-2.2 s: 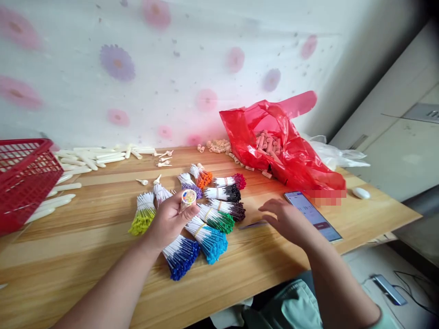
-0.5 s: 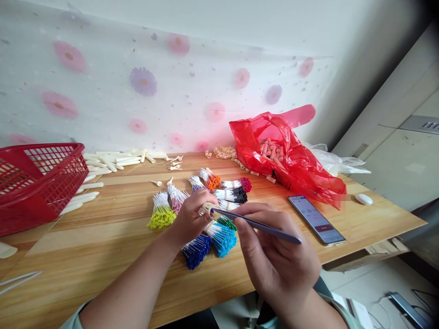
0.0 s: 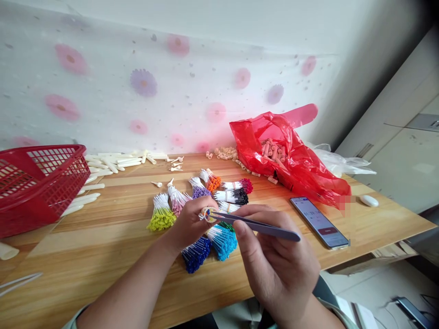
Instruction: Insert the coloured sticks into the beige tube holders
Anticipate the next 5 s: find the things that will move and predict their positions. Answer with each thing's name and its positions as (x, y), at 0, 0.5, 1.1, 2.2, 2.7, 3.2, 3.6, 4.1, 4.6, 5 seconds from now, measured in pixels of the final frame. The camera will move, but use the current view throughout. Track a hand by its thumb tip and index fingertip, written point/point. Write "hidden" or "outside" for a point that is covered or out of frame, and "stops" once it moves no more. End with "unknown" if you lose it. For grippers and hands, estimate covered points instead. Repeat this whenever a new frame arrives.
beige slotted tube holder: (209, 215) (210, 222) (210, 217) (207, 194) (207, 198) (214, 199) (216, 210) (196, 197) (207, 211) (208, 216)
metal tweezers: (255, 226) (254, 235) (254, 230) stops
light blue tipped stick: hidden hidden hidden hidden hidden hidden (216, 232) (211, 207) (254, 210) (225, 222)
left hand: (222, 218)/(215, 221) (225, 225)/(216, 230) (224, 226)/(216, 229) (219, 200)/(214, 206) (220, 202)/(218, 210) (223, 206)/(220, 212) (229, 222)/(224, 226) (217, 202)/(215, 209) (218, 206)/(216, 210) (219, 208)/(218, 214)
right hand: (239, 227)/(240, 224) (239, 235)/(238, 233) (239, 230)/(240, 231) (229, 229)/(229, 233) (225, 225)/(224, 225) (239, 227)/(239, 232) (238, 217)/(237, 222) (221, 195)/(219, 193) (274, 219)/(271, 214) (241, 230)/(232, 231)

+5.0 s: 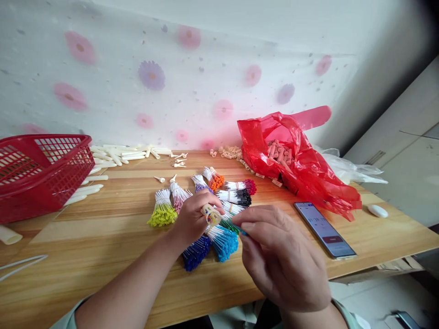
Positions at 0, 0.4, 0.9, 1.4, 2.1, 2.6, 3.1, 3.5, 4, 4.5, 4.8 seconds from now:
beige slotted tube holder: (211, 215) (214, 210) (219, 212) (224, 209) (215, 192) (226, 212) (227, 210) (225, 209) (222, 214) (214, 205) (213, 212)
green tipped stick: hidden hidden hidden hidden hidden hidden hidden hidden (215, 243) (222, 233) (224, 244)
left hand: (222, 208)/(221, 214) (220, 207)/(217, 206) (225, 218)/(222, 204) (222, 217)/(223, 197) (221, 200)/(216, 200) (216, 216)/(225, 218) (216, 215)/(222, 217) (215, 214)/(220, 217) (238, 235)/(234, 238) (236, 225)/(231, 229) (236, 232)/(233, 235)
right hand: (248, 235)/(240, 237) (242, 236)/(237, 235) (236, 220)/(233, 222) (240, 215)/(236, 220) (250, 215)/(244, 215) (237, 220)/(236, 222) (234, 221)/(237, 221) (246, 219)/(245, 223) (245, 232)/(241, 231) (243, 222)/(237, 214) (242, 233)/(243, 238)

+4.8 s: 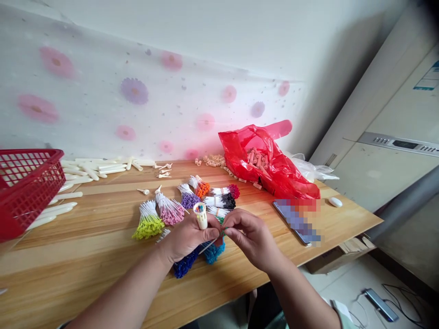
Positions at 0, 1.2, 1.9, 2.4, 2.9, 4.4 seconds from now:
beige slotted tube holder: (201, 216) (203, 222) (205, 224) (213, 215) (218, 219) (224, 226)
green tipped stick: (212, 242) (226, 237) (221, 234) hidden hidden hidden
left hand: (222, 230)/(220, 235) (210, 216)/(213, 223) (212, 218)/(214, 224) (211, 221)/(217, 210) (215, 222)/(215, 214) (219, 227)/(226, 217)
right hand: (227, 229)/(228, 234) (248, 251)/(243, 254) (232, 239)/(228, 243) (233, 220)/(226, 222) (234, 219)/(231, 225) (256, 208)/(254, 212)

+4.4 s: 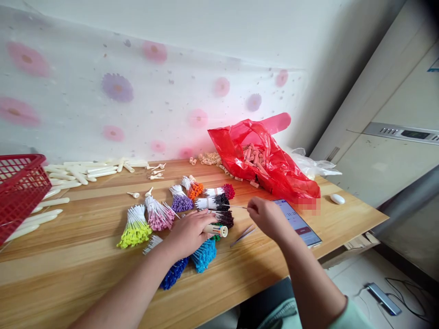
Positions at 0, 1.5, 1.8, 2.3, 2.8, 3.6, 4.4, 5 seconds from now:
beige slotted tube holder: (215, 230) (190, 219) (195, 221) (198, 212) (195, 208) (199, 208) (215, 215) (215, 215)
dark brown tipped stick: (235, 207) (236, 225) (219, 215) (207, 208) hidden hidden hidden hidden
left hand: (210, 231)/(218, 220) (199, 214)/(197, 219) (203, 215)/(200, 220) (195, 214)/(199, 205) (193, 210)/(192, 206) (192, 210)/(192, 212) (209, 216)/(211, 215) (208, 217)/(213, 209)
right hand: (249, 210)/(247, 214) (247, 239)/(249, 235) (227, 224)/(221, 217) (215, 211)/(207, 207) (210, 205)/(210, 209) (227, 199)/(224, 200) (222, 201)/(222, 202) (218, 200)/(219, 204)

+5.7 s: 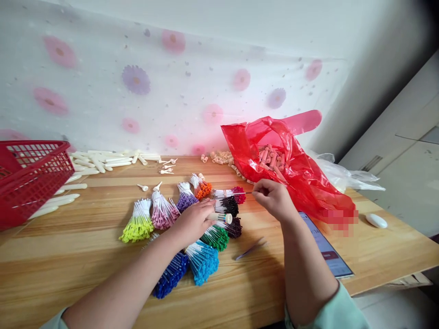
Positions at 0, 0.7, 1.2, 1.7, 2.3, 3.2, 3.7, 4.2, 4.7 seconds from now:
beige slotted tube holder: (221, 218) (201, 199) (201, 206) (205, 217) (211, 215) (211, 203) (207, 203) (208, 208) (205, 209)
black tipped stick: (239, 193) (212, 212) (214, 213) (217, 215) (222, 216) hidden hidden hidden hidden
left hand: (214, 217)/(215, 212) (215, 212)/(211, 220) (215, 214)/(212, 217) (213, 219)/(215, 217) (215, 221)/(218, 213) (206, 208)/(205, 200) (207, 208)/(203, 206) (215, 212)/(218, 210) (215, 214)/(217, 213)
right hand: (251, 196)/(249, 200) (225, 204)/(218, 200) (226, 204)/(224, 206) unknown

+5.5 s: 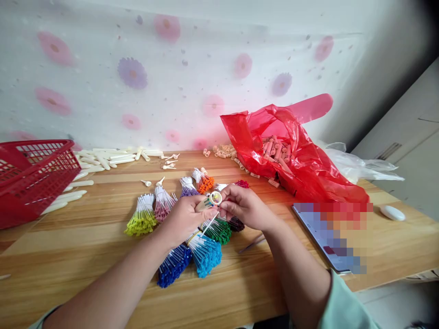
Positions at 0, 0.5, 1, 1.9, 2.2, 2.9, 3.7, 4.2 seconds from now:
beige slotted tube holder: (210, 200) (194, 196) (186, 210) (185, 210) (185, 212) (189, 213) (197, 221) (201, 218)
red tipped stick: (210, 223) (211, 215) (254, 233) (144, 272) (152, 257) (180, 253) (197, 236) hidden
left hand: (218, 211)/(216, 214) (214, 208)/(212, 218) (204, 205)/(203, 208) (194, 203)/(197, 207) (197, 204)/(198, 207) (196, 219)/(199, 200) (198, 216)/(202, 199) (200, 209)/(201, 195)
right hand: (219, 206)/(221, 206) (224, 203)/(219, 201) (287, 237)/(287, 232) unknown

